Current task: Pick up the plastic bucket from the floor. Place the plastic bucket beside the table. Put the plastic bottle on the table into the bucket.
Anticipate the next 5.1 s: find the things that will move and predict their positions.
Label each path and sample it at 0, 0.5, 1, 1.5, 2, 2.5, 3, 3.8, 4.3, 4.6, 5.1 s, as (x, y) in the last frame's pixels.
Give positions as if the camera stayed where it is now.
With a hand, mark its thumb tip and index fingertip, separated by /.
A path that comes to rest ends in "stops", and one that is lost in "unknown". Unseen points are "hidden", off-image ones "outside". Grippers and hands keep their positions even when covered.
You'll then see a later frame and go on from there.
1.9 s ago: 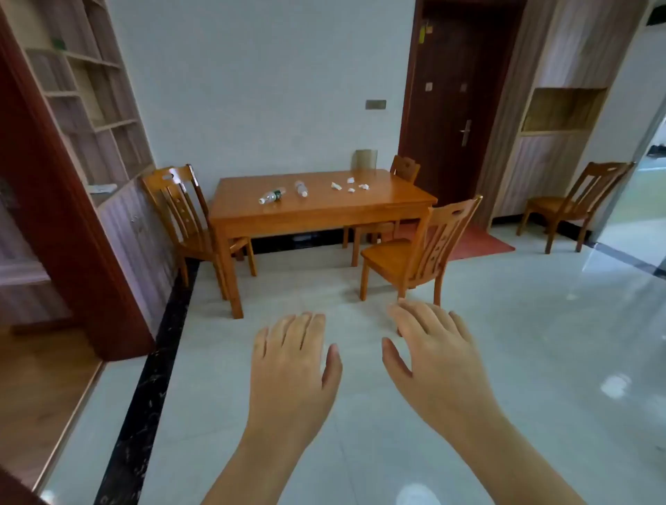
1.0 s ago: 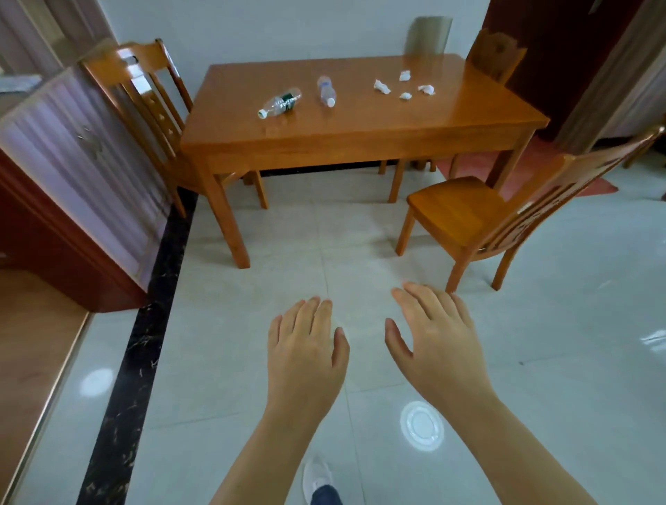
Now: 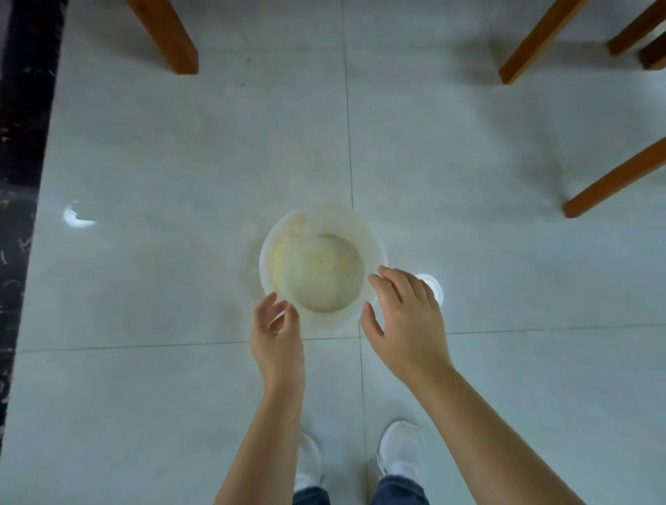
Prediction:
translucent plastic bucket: (323, 268) (323, 268) (361, 268) (426, 94) hidden hidden hidden hidden hidden hidden hidden
left hand: (289, 305)/(277, 292) (309, 315)/(292, 312) (302, 326)/(310, 304) (170, 234)/(161, 146) unknown
right hand: (370, 306)/(376, 285) (355, 321)/(361, 304) (389, 308)/(398, 287) (663, 266)/outside unknown

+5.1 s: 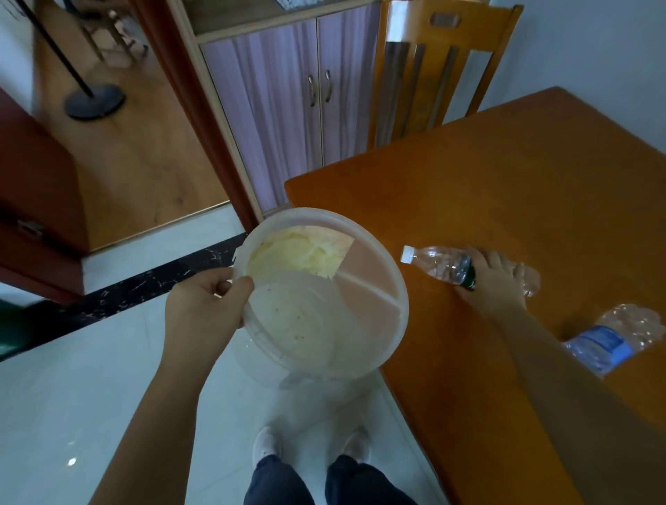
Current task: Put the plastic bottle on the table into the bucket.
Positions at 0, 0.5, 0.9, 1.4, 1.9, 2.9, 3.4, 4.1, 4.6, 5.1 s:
translucent plastic bucket: (319, 296) (317, 302) (306, 324) (301, 356) (309, 384) (355, 408) (420, 415) (466, 440) (439, 449) (381, 434)
green-label plastic bottle: (471, 270) (470, 282) (427, 268) (319, 320) (325, 354) (340, 392) (416, 417) (482, 459) (458, 465) (398, 452)
blue-label plastic bottle: (609, 343) (609, 343) (609, 343) (609, 343) (609, 343) (609, 343) (609, 343) (597, 346) (599, 356) (475, 388)
left hand: (246, 277)/(251, 269) (241, 286)/(245, 276) (231, 307)/(231, 290) (234, 328)/(235, 309) (246, 340)/(243, 317) (315, 344)/(315, 331) (360, 371)/(347, 344) (409, 391)/(418, 381) (367, 407)/(381, 410) (310, 410)/(296, 375)
right hand: (456, 288)/(469, 246) (453, 297)/(476, 259) (403, 302)/(452, 243) (283, 346)/(326, 307) (296, 371)/(333, 340) (453, 410)/(489, 370) (574, 399)/(577, 361) (581, 369)/(573, 331) (576, 390)/(621, 334) (436, 437)/(498, 357)

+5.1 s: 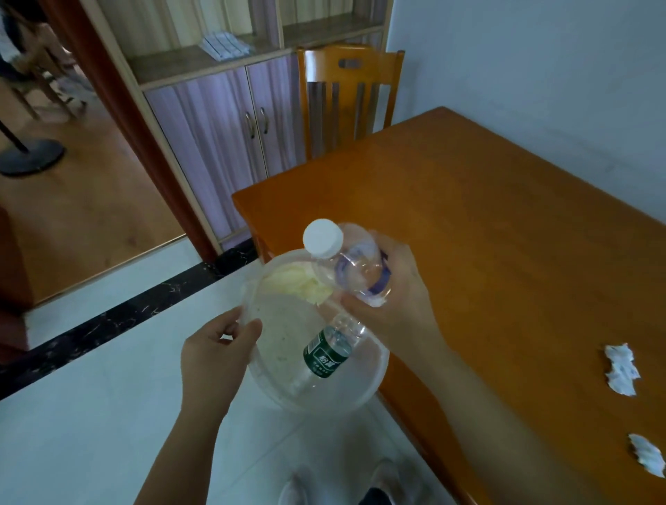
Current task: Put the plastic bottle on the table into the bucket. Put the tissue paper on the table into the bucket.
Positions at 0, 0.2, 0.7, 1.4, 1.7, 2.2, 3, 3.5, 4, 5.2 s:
translucent plastic bucket: (314, 333) (304, 337) (311, 361) (380, 387) (485, 314) (626, 255) outside outside outside outside
green-label plastic bottle: (331, 349) (322, 358) (330, 380) (412, 428) (520, 347) (654, 287) outside outside outside outside
blue-label plastic bottle: (357, 266) (311, 279) (315, 340) (371, 382) (471, 308) (610, 252) (656, 233) (663, 232) (665, 230) outside
crumpled white tissue: (621, 369) (621, 369) (621, 369) (621, 369) (621, 369) (621, 369) (621, 366) outside (637, 248) outside
left hand: (258, 320)/(247, 303) (250, 326)/(240, 311) (259, 347)/(249, 336) (312, 327)/(314, 327) (415, 276)/(424, 269) (589, 234)/(568, 210) (617, 211)/(634, 193) (613, 203)/(635, 191) (625, 205)/(639, 198) outside
right hand: (332, 292)/(360, 235) (289, 296)/(317, 257) (306, 320)/(329, 322) (414, 371)/(443, 330) (569, 364)/(617, 335) (659, 374)/outside (619, 373)/(627, 367) outside (637, 260)/(649, 245) (640, 450)/(654, 438)

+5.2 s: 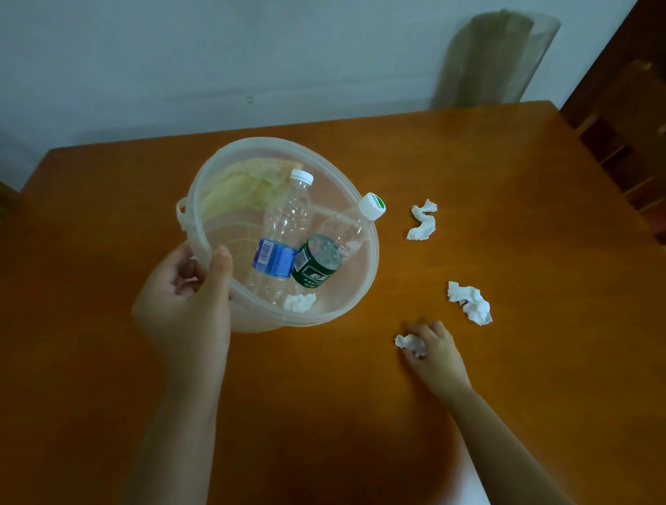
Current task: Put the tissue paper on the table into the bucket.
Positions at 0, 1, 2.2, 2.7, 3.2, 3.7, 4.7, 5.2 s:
translucent plastic bucket: (281, 234) (265, 257) (307, 238) (344, 223) (338, 236) (309, 254) (261, 219) (290, 174)
green-label plastic bottle: (326, 253) (314, 283) (350, 255) (384, 239) (378, 250) (352, 268) (302, 231) (327, 185)
blue-label plastic bottle: (281, 242) (266, 260) (304, 241) (343, 228) (336, 240) (305, 254) (256, 220) (288, 178)
crumpled white tissue: (300, 302) (283, 337) (334, 300) (366, 283) (360, 294) (332, 319) (285, 276) (311, 222)
small crumpled white tissue: (411, 344) (328, 256) (340, 296) (377, 276) (370, 288) (342, 313) (296, 270) (321, 216)
crumpled white tissue: (470, 302) (470, 302) (470, 302) (468, 296) (460, 314) (459, 259) (291, 268) (316, 217)
left hand: (223, 242)/(217, 232) (209, 263)/(198, 255) (256, 235)/(253, 228) (289, 224)/(285, 214) (281, 238)/(281, 229) (253, 255)/(246, 246) (211, 224)/(202, 217) (245, 179)/(230, 173)
right hand: (404, 347)/(405, 324) (325, 268)/(328, 238) (464, 286)/(478, 265) (464, 302)/(477, 287) (464, 313)/(469, 301) (459, 261)/(465, 245) (374, 250)/(384, 221) (415, 231)/(434, 211)

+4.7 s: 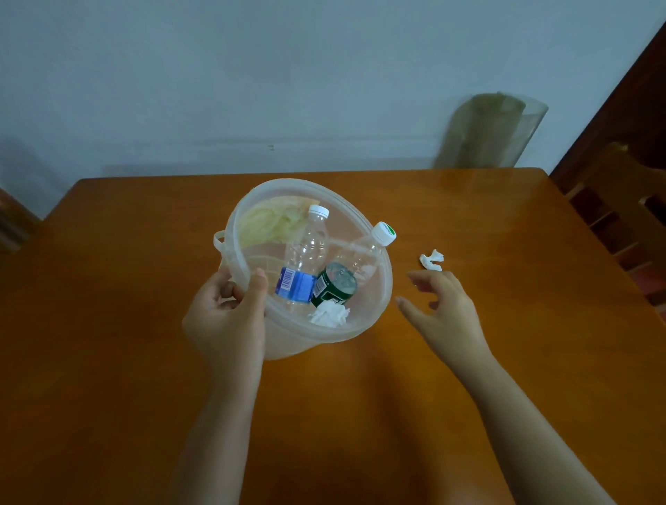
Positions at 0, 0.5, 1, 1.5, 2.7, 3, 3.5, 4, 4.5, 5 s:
translucent plastic bucket: (306, 266) (324, 225) (332, 210) (329, 216) (304, 289) (297, 305) (271, 314) (273, 338) (311, 428) outside
green-label plastic bottle: (341, 278) (355, 236) (360, 222) (358, 227) (348, 299) (351, 326) (331, 320) (328, 356) (384, 460) outside
blue-label plastic bottle: (302, 267) (322, 228) (331, 214) (328, 219) (301, 289) (297, 302) (276, 312) (274, 337) (310, 428) outside
crumpled white tissue: (325, 318) (340, 270) (345, 250) (343, 257) (328, 347) (319, 366) (294, 374) (286, 410) outside outside
small crumpled white tissue: (336, 313) (350, 265) (354, 247) (352, 253) (341, 342) (339, 363) (319, 369) (309, 408) outside outside
crumpled white tissue: (330, 311) (346, 263) (350, 244) (348, 251) (333, 342) (327, 363) (304, 372) (291, 410) outside outside
twisted white tissue: (431, 260) (431, 260) (431, 260) (425, 277) (418, 256) (319, 340) (289, 368) (282, 399) outside outside
left hand: (261, 267)/(258, 261) (286, 227)/(272, 220) (297, 209)/(287, 202) (293, 217)/(282, 209) (243, 296)/(227, 285) (227, 314)/(214, 297) (183, 331)/(174, 325) (184, 352)/(177, 346) (197, 444)/(192, 446) outside
right hand: (395, 297)/(404, 271) (425, 279)/(443, 262) (415, 274)/(436, 251) (426, 291)/(428, 280) (423, 254)/(428, 240) (338, 287)/(340, 252) (380, 315)/(389, 280) (377, 346)/(402, 307) (444, 437)/(450, 392) outside

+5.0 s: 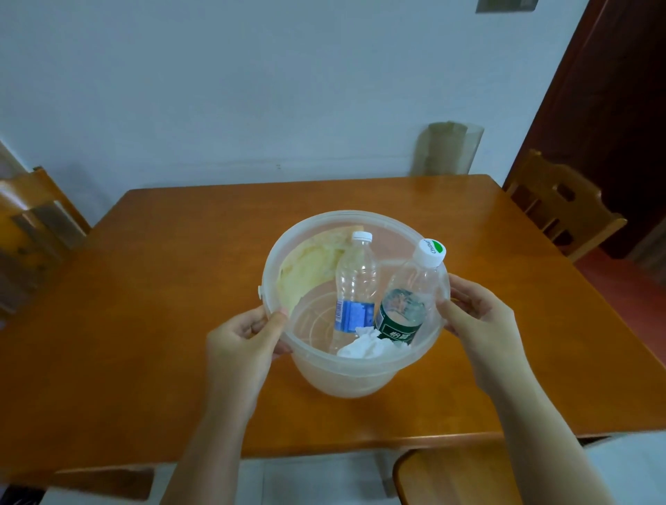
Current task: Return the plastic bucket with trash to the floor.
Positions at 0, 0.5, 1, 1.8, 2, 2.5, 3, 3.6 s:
translucent plastic bucket: (354, 299) (251, 425) outside outside outside outside outside outside
green-label plastic bottle: (405, 308) (320, 445) outside outside outside outside outside outside
blue-label plastic bottle: (356, 298) (254, 423) outside outside outside outside outside outside
crumpled white tissue: (368, 351) outside outside outside outside outside stops
small crumpled white tissue: (388, 348) outside outside outside outside outside stops
crumpled white tissue: (378, 346) outside outside outside outside outside stops
twisted white tissue: (361, 344) (254, 502) outside outside outside outside outside outside
left hand: (285, 308)/(280, 305) (146, 450)/(133, 457) outside outside outside outside outside outside
right hand: (433, 296)/(436, 272) (366, 414)/(376, 373) outside outside outside outside outside outside

